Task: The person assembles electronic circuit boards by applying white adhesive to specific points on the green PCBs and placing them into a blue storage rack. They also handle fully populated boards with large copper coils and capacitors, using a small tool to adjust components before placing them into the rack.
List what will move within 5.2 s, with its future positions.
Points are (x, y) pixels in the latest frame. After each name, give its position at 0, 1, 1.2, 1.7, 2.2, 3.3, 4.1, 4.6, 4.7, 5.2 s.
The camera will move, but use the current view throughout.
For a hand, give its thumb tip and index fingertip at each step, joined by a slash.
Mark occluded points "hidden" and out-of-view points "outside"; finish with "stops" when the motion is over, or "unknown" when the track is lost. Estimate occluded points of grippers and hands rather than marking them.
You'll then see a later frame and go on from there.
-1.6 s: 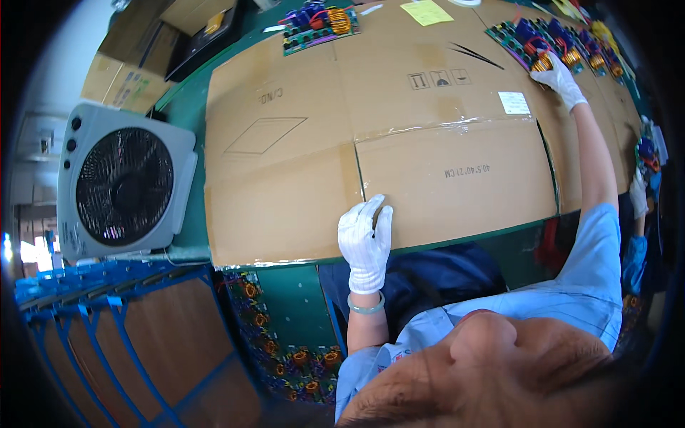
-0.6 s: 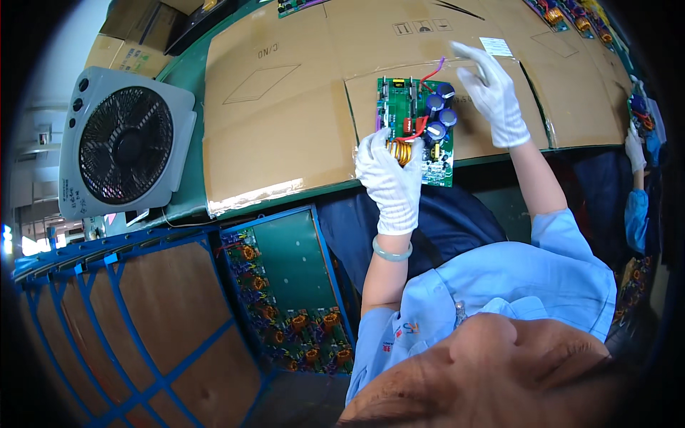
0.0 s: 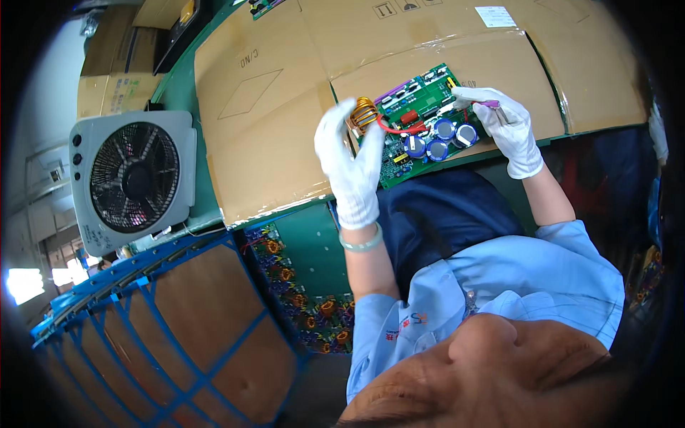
green circuit board with copper coil and blue capacitors: (417, 126) (411, 125) (410, 126) (410, 127) (426, 136) (436, 139) (429, 142) (431, 137) (436, 136) (446, 164)
small flat metal blade: (501, 116) (463, 132) (464, 129) (471, 125) (495, 133) (511, 130) (506, 129) (515, 127) (532, 119) (453, 70)
left hand: (372, 126)/(347, 112) (384, 163)/(385, 149) (389, 167)/(392, 144) (403, 169)/(401, 147) (462, 210)/(476, 175) (475, 218)/(485, 183) (473, 219)/(488, 186) (407, 150)/(376, 117) (412, 148)/(379, 112) (412, 155)/(385, 120)
right hand: (473, 109)/(457, 96) (455, 127)/(444, 118) (456, 126)/(449, 117) (451, 131)/(446, 114) (481, 151)/(456, 118) (490, 145)/(467, 116) (484, 152)/(463, 116) (495, 162)/(474, 107) (507, 150)/(490, 93) (438, 92)/(434, 84)

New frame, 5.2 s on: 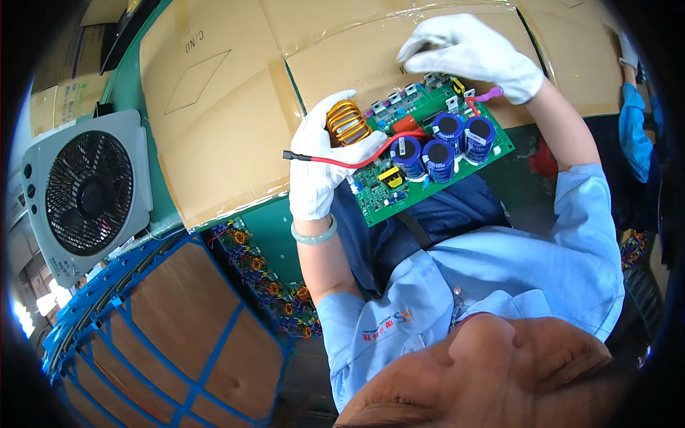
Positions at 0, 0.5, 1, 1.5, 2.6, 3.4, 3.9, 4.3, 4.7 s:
green circuit board with copper coil and blue capacitors: (423, 148) (421, 153) (421, 149) (420, 151) (418, 148) (417, 154) (417, 157) (412, 161) (408, 159)
small flat metal blade: (432, 43) hidden hidden hidden hidden hidden (427, 100) (433, 103) (426, 96)
right hand: (415, 68)/(408, 58) (382, 102)/(388, 89) (401, 90)/(418, 70) (403, 91)/(419, 74) (420, 60)/(453, 46) (402, 91)/(426, 70) (448, 115)/(449, 84) (436, 133)/(447, 100) (430, 121)/(444, 95)

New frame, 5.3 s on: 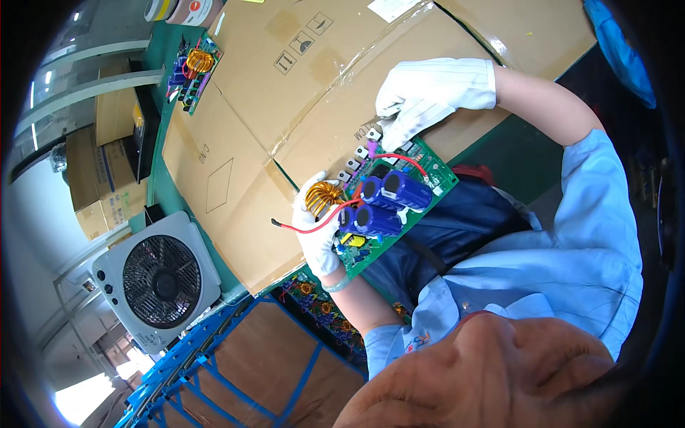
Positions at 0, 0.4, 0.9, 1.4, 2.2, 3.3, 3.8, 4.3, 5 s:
green circuit board with copper coil and blue capacitors: (383, 201) (371, 203) (370, 200) (370, 202) (398, 197) (363, 149) (373, 153) (408, 177) (400, 179)
small flat metal blade: (384, 122) (376, 120) (390, 104) (402, 91) (411, 86) (454, 97) (445, 141) hidden hidden
left hand: (340, 202)/(318, 175) (332, 195)/(317, 175) (334, 195)/(317, 174) (332, 196)/(316, 177) (368, 215)/(333, 187) (439, 205)/(400, 178) (330, 217)/(289, 211) (392, 191)/(333, 149) (324, 187)/(329, 153)
right hand: (386, 147)/(413, 111) (389, 141)/(403, 115) (401, 151)/(394, 137) (406, 94)/(399, 76) (411, 89)/(400, 73) (444, 92)/(436, 73) (426, 158)/(395, 120) (464, 163)/(420, 114) (460, 158)/(410, 106)

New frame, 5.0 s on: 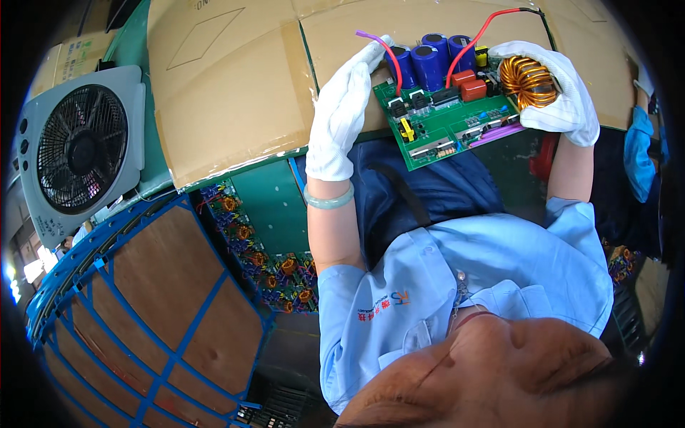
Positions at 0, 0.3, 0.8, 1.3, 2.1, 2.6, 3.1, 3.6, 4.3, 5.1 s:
green circuit board with copper coil and blue capacitors: (454, 105) (459, 103) (461, 111) (459, 113) (449, 115) (449, 118) (446, 117) (446, 116) (446, 116) (452, 117)
left hand: (367, 68)/(376, 45) (382, 68)/(379, 38) (450, 97)/(398, 33) (436, 98)/(395, 43) (431, 192)/(426, 171) (435, 201)/(426, 175) (448, 204)/(443, 171) (419, 189)/(410, 178) (427, 192)/(420, 170) (445, 181)/(399, 80)
right hand: (522, 120)/(501, 54) (527, 120)/(505, 53) (519, 125)/(501, 60) (515, 141)/(502, 77) (501, 157)/(497, 119) (502, 158)/(499, 125) (499, 156)/(497, 122) (499, 155)/(499, 113) (499, 154)/(498, 111) (512, 146)/(500, 87)

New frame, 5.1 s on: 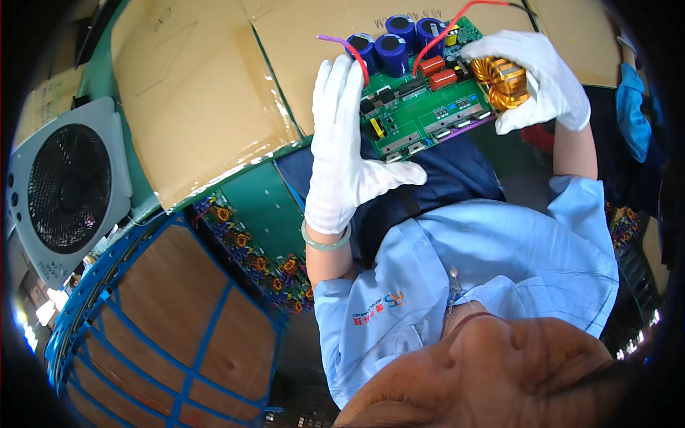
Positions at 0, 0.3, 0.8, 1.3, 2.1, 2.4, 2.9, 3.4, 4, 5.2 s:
green circuit board with copper coil and blue capacitors: (428, 94) (433, 48) (429, 53) (427, 74) (440, 58) (435, 62) (436, 57) (428, 69) (435, 78) (441, 86)
left hand: (428, 165)/(363, 61) (369, 73)/(310, 1) (399, 89)/outside (409, 105)/(358, 18) (452, 94)/outside (441, 85)/outside (465, 72)/outside (393, 39)/(389, 26) (436, 96)/(435, 74) (324, 125)/(361, 75)
right hand: (499, 119)/(479, 55) (490, 51)/outside (490, 57)/(459, 8) (500, 97)/(468, 27) (491, 83)/(464, 21) (489, 93)/(460, 23) (504, 99)/(458, 17) (507, 99)/(458, 21) (508, 108)/(471, 32) (523, 108)/(479, 33)

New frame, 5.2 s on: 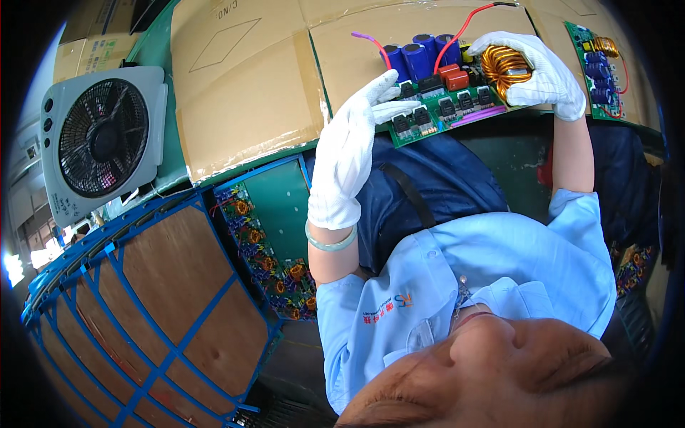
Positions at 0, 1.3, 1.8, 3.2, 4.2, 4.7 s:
green circuit board with copper coil and blue capacitors: (449, 91) (417, 46) (414, 48) (309, 63) (326, 64) (329, 67)
small flat metal blade: hidden hidden (525, 78) (508, 60) (503, 66) (504, 71)
left hand: (364, 99)/(390, 75) (363, 126)/(359, 110) (474, 99)/(459, 53) (319, 100)/(318, 88) (341, 101)/(332, 90) (341, 99)/(330, 87)
right hand: (510, 102)/(480, 53) (439, 86)/(455, 41) (535, 59)/(524, 45) (513, 54)/(507, 42) (498, 58)/(493, 47) (493, 59)/(489, 49)

